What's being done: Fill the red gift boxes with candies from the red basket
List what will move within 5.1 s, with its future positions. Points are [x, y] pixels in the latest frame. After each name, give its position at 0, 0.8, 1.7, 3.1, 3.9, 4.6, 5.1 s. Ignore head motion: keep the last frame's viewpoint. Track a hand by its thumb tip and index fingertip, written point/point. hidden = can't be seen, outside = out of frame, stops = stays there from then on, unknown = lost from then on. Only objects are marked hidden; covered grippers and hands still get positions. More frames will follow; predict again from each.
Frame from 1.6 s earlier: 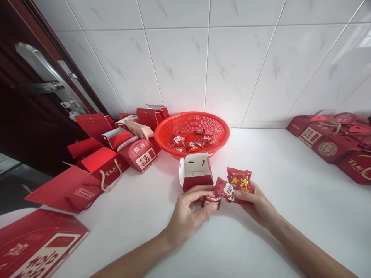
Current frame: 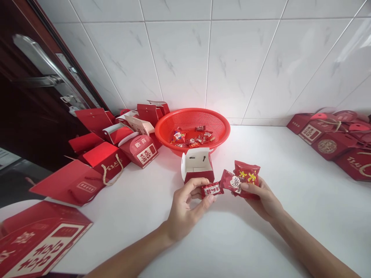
large red candy packet with yellow characters: [247, 176] [253, 176] [240, 185] [235, 187] [241, 188] [240, 190] [239, 192]
red candy packet with white emblem: [231, 182] [235, 182] [222, 194] [220, 196] [225, 197] [225, 200] [222, 201]
left hand: [213, 196]/[210, 185] [213, 195]/[211, 184] [217, 199]/[216, 183] [216, 199]/[216, 183] [218, 196]/[216, 188] [217, 193]/[216, 195] [224, 204]/[222, 193]
right hand: [239, 183]/[238, 181] [243, 183]/[242, 180] [231, 194]/[226, 187] [227, 203]/[221, 190] [229, 200]/[225, 191] [228, 202]/[224, 192] [227, 203]/[226, 194]

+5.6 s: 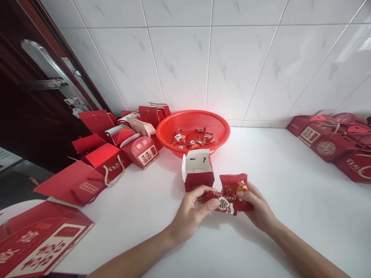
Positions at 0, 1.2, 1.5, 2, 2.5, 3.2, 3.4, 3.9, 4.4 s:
small red gift box with white interior: [198, 172] [198, 172] [198, 172] [198, 172] [198, 172] [198, 172] [198, 172] [203, 181] [205, 184]
large red candy packet with yellow characters: [236, 191] [215, 189] [208, 181] [209, 178] [203, 163] [209, 142] [196, 144] [209, 160] [206, 173]
red candy packet with white emblem: [223, 203] [200, 200] [193, 193] [193, 189] [190, 181] [172, 165] [186, 174] [194, 194] [197, 207]
left hand: [220, 199]/[220, 196] [191, 199]/[194, 187] [186, 190]/[188, 180] [188, 187]/[189, 177] [183, 179]/[185, 170] [167, 163]/[166, 161] [185, 175]/[185, 169] [191, 196]/[194, 195] [197, 208]/[199, 209]
right hand: [235, 190]/[230, 188] [200, 164]/[198, 174] [204, 172]/[205, 173] [210, 161]/[205, 163] [215, 161]/[211, 148] [219, 143]/[223, 141] [207, 150]/[214, 150] [217, 156]/[223, 154] [214, 170]/[204, 171]

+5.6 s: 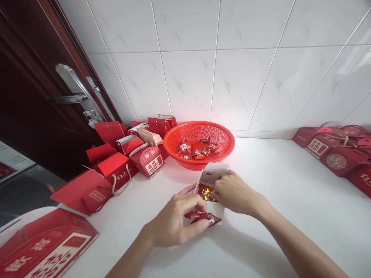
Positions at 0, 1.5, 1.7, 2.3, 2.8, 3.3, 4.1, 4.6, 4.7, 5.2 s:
small red gift box with white interior: [210, 195] [212, 194] [210, 195] [210, 195] [211, 194] [216, 202] [224, 206] [221, 207] [220, 207] [217, 207]
large red candy packet with yellow characters: [208, 193] [210, 193] [210, 193] [210, 193] [210, 193] [216, 200] [223, 202] [215, 202] [215, 202] [213, 205]
red candy packet with white emblem: [205, 219] [215, 177] [213, 186] [215, 183] hidden hidden hidden hidden hidden hidden
small red candy with white label: [194, 215] [186, 179] [187, 179] [195, 187] [209, 174] [217, 186] [223, 190] [219, 183] [220, 185] [221, 188]
left hand: [204, 219]/[203, 219] [190, 182]/[190, 172] [191, 183]/[191, 173] [197, 192]/[200, 180] [197, 197]/[205, 184] [205, 205]/[207, 180] [211, 212]/[213, 183] [204, 204]/[204, 182] [202, 203]/[204, 182] [199, 204]/[206, 183]
right hand: [215, 189]/[222, 202] [217, 178]/[209, 180] [220, 175]/[212, 179] [202, 186]/[200, 185] [219, 175]/[218, 179] [223, 186]/[222, 195] [229, 185]/[230, 195] [228, 178]/[225, 185] [227, 180]/[225, 189] [225, 198]/[224, 207]

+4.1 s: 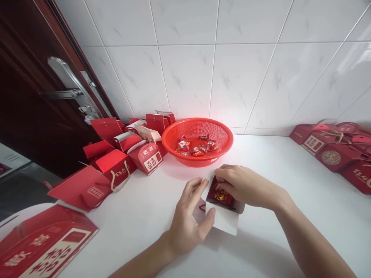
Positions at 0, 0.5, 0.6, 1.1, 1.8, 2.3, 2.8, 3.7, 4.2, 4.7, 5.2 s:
small red gift box with white interior: [222, 201] [219, 201] [218, 201] [215, 202] [216, 201] [216, 200] [218, 198] [218, 200] [211, 196] [208, 194] [219, 211]
large red candy packet with yellow characters: [221, 197] [213, 197] [213, 197] [211, 200] [213, 197] [213, 200] [215, 197] [216, 198] [210, 195] [206, 195] [217, 208]
small red candy with white label: [221, 185] [218, 178] [218, 180] [219, 183] [221, 188] hidden hidden hidden hidden hidden hidden
left hand: [209, 207]/[212, 179] [202, 199]/[203, 177] [201, 198]/[202, 178] [198, 199]/[205, 178] [200, 196]/[201, 176] [201, 197]/[203, 176] [201, 197]/[204, 177] [202, 198]/[205, 177] [195, 193]/[199, 173] [188, 190]/[195, 170] [200, 205]/[214, 186]
right hand: [227, 181]/[228, 190] [226, 174]/[223, 180] [225, 176]/[223, 184] [223, 193]/[222, 202] [227, 180]/[228, 189] [221, 190]/[222, 198] [226, 176]/[222, 182] [221, 180]/[219, 188] [229, 196]/[233, 208] [233, 194]/[226, 197] [239, 208]/[238, 222]

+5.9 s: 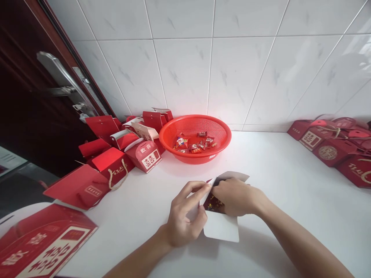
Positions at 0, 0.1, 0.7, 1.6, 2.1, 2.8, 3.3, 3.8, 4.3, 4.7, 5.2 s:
small red gift box with white interior: [219, 207] [219, 207] [217, 206] [216, 204] [202, 188] [198, 182] [200, 182] [200, 186] [203, 192] stops
large red candy packet with yellow characters: [214, 204] [214, 204] [214, 201] [206, 194] [201, 189] [199, 183] hidden hidden hidden hidden hidden
left hand: [199, 205]/[214, 186] [199, 204]/[214, 186] [197, 201]/[211, 182] [195, 201]/[210, 184] [182, 183]/[188, 165] [182, 177]/[183, 161] [183, 179]/[184, 161] [186, 178]/[186, 161] [184, 180]/[190, 162] stops

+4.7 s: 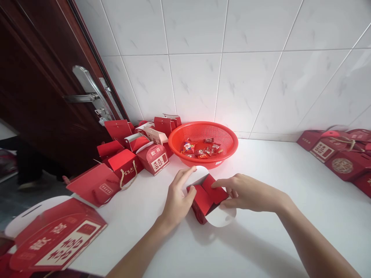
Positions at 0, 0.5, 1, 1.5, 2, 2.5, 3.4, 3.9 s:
left hand: [190, 185]/[197, 167] [191, 185]/[197, 167] [190, 187]/[198, 168] [191, 186]/[199, 168] [196, 183]/[200, 169] [201, 186]/[202, 174] [206, 192]/[207, 176] [203, 194]/[208, 176]
right hand: [224, 202]/[215, 197] [224, 203]/[216, 199] [224, 205]/[214, 196] [224, 204]/[218, 201] [220, 201]/[221, 200] [219, 200]/[210, 188] [219, 201]/[211, 194] [222, 199]/[210, 190]

